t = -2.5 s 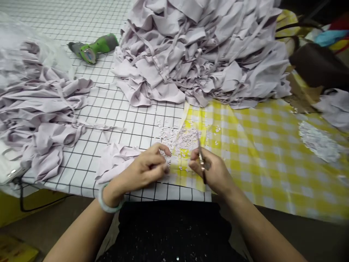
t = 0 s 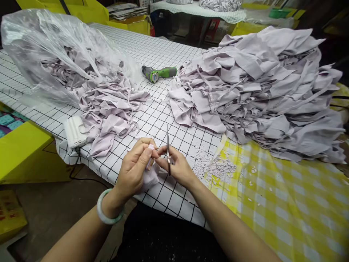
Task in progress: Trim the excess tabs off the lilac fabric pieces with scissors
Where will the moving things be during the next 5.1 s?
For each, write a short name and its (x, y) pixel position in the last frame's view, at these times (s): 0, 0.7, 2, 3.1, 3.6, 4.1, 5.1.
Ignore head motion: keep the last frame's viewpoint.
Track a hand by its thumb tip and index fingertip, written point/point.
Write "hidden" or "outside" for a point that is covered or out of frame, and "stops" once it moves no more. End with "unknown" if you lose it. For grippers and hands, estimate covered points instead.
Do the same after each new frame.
metal scissors with brown handles: (168, 154) (186, 175) (211, 183) (207, 118) (209, 119) (161, 140) (171, 161)
lilac fabric piece with straps: (149, 172) (149, 158) (171, 162) (188, 122) hidden hidden hidden
lilac fabric piece with straps: hidden hidden hidden hidden hidden (135, 127) (148, 145)
left hand: (151, 148)/(157, 160) (174, 166)/(178, 178) (210, 175)/(214, 186) (192, 115)/(191, 114) (145, 114)/(141, 112) (167, 163)/(167, 168) (161, 168)/(166, 178)
right hand: (152, 160)/(158, 157) (176, 189)/(196, 188) (203, 188)/(224, 200) (197, 118)/(200, 117) (199, 120)/(207, 121) (153, 148)/(162, 144) (168, 168)/(170, 160)

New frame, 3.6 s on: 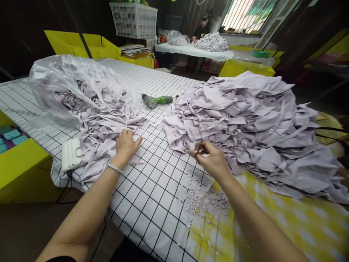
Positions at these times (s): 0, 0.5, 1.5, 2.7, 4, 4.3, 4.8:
metal scissors with brown handles: (198, 151) (152, 171) (157, 197) (170, 219) (203, 222) (192, 224) (189, 224)
lilac fabric piece with straps: hidden (128, 155) (135, 180) (141, 180) (152, 183) (153, 184) (156, 185)
left hand: (140, 141)/(137, 139) (156, 197)/(156, 202) (144, 209)/(150, 220) (157, 207)/(160, 225) (185, 205)/(185, 219) (183, 208)/(182, 224) (185, 216)/(186, 234)
right hand: (189, 152)/(197, 152) (142, 180)/(152, 174) (153, 206)/(156, 198) (156, 237)/(179, 240) (191, 227)/(208, 240) (180, 240)/(200, 242) (175, 238)/(196, 245)

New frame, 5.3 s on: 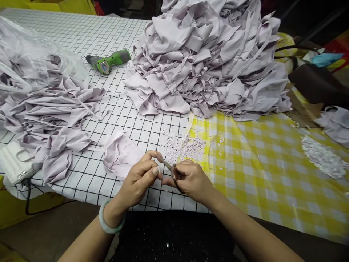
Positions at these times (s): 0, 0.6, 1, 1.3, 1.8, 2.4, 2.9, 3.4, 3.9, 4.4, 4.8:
metal scissors with brown handles: (172, 170) (183, 148) (124, 171) (138, 154) (151, 162) (128, 147) (122, 148) (112, 144) (140, 166) (153, 172) (154, 171)
lilac fabric piece with straps: (121, 154) (124, 170) (114, 163) (114, 174) (124, 174) (126, 174) (112, 183) (113, 186) (119, 184) (109, 175) (111, 173)
left hand: (157, 166)/(161, 179) (94, 164)/(99, 162) (104, 175)/(106, 180) (95, 179)/(102, 179) (114, 182)/(112, 186) (115, 165)/(118, 168) (96, 171)/(96, 185) (104, 177)/(110, 184) (114, 165)/(128, 170) (134, 169)/(142, 173) (137, 169)/(144, 169)
right hand: (160, 177)/(181, 182) (169, 154)/(176, 151) (121, 176)/(123, 174) (125, 168)/(129, 162) (139, 175)/(145, 165) (122, 158)/(125, 153) (109, 170)/(120, 158) (93, 162)/(111, 151) (131, 181)/(142, 169) (142, 187)/(161, 183) (143, 185)/(160, 181)

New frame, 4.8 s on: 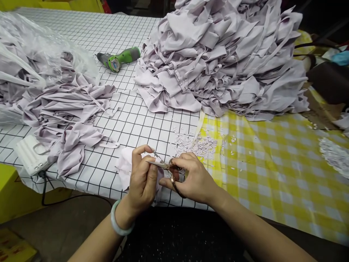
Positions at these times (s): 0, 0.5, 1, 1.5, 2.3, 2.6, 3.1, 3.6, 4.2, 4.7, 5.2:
metal scissors with brown handles: (168, 167) (174, 167) (201, 162) (142, 182) (161, 107) (143, 112) (115, 163) (144, 140) (147, 156) (156, 174) (160, 174)
lilac fabric piece with straps: (129, 167) (132, 165) (148, 159) (137, 167) hidden hidden hidden hidden hidden hidden hidden
lilac fabric piece with straps: hidden hidden hidden hidden (92, 97) (83, 95) (107, 147) (110, 149) (121, 144) (124, 148) (128, 147)
left hand: (153, 165)/(160, 164) (160, 161)/(167, 172) (183, 156)/(191, 162) (135, 185)/(141, 170) (95, 91)/(85, 89) (98, 104)/(105, 105) (108, 191)/(121, 187) (113, 180)/(128, 185) (120, 169)/(132, 173) (139, 170)/(147, 180) (147, 174)/(154, 185)
right hand: (158, 180)/(175, 178) (163, 174)/(180, 179) (190, 166)/(205, 178) (151, 190)/(146, 184) (153, 115)/(158, 109) (132, 123)/(139, 116) (123, 169)/(116, 167) (126, 151)/(137, 147) (130, 170)/(141, 164) (145, 195)/(167, 183) (148, 194)/(173, 186)

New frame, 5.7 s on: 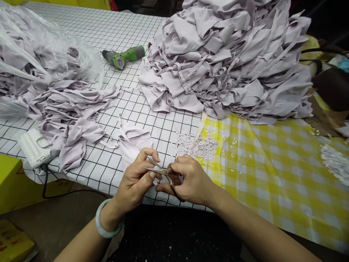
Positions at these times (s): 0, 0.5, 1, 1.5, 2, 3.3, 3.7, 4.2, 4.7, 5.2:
metal scissors with brown handles: (166, 172) (207, 161) (194, 147) (159, 144) (144, 140) (153, 161) (160, 164) (164, 164) (192, 165) (150, 169)
lilac fabric piece with straps: (134, 144) (149, 145) (146, 160) (142, 163) (129, 165) (134, 167) (118, 153) (122, 153) (143, 154) (136, 163)
left hand: (156, 171)/(162, 180) (189, 161)/(190, 173) (129, 136)/(137, 132) (131, 141)/(128, 143) (112, 176)/(115, 171) (129, 155)/(142, 162) (141, 160)/(149, 171) (149, 161)/(156, 170) (186, 156)/(188, 168) (133, 180)/(127, 159)
right hand: (155, 187)/(178, 185) (196, 166)/(212, 178) (178, 155)/(187, 152) (146, 154)/(151, 149) (136, 153)/(135, 147) (139, 180)/(158, 169) (147, 181)/(170, 175) (150, 178)/(173, 176) (180, 169)/(199, 178) (151, 189)/(147, 164)

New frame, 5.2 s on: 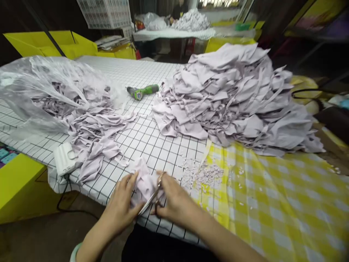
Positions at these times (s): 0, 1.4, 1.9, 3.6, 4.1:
metal scissors with brown handles: (156, 191) (164, 154) (164, 157) (186, 174) (176, 189)
lilac fabric piece with straps: hidden (139, 153) (145, 155) (138, 167) (139, 172)
left hand: (139, 201)/(137, 178) (127, 169)/(128, 164) (139, 145)/(144, 147) (130, 159)/(136, 167) (163, 178)/(169, 191)
right hand: (156, 213)/(154, 185) (160, 160)/(162, 156) (157, 162)/(162, 160) (182, 181)/(190, 175) (166, 202)/(185, 201)

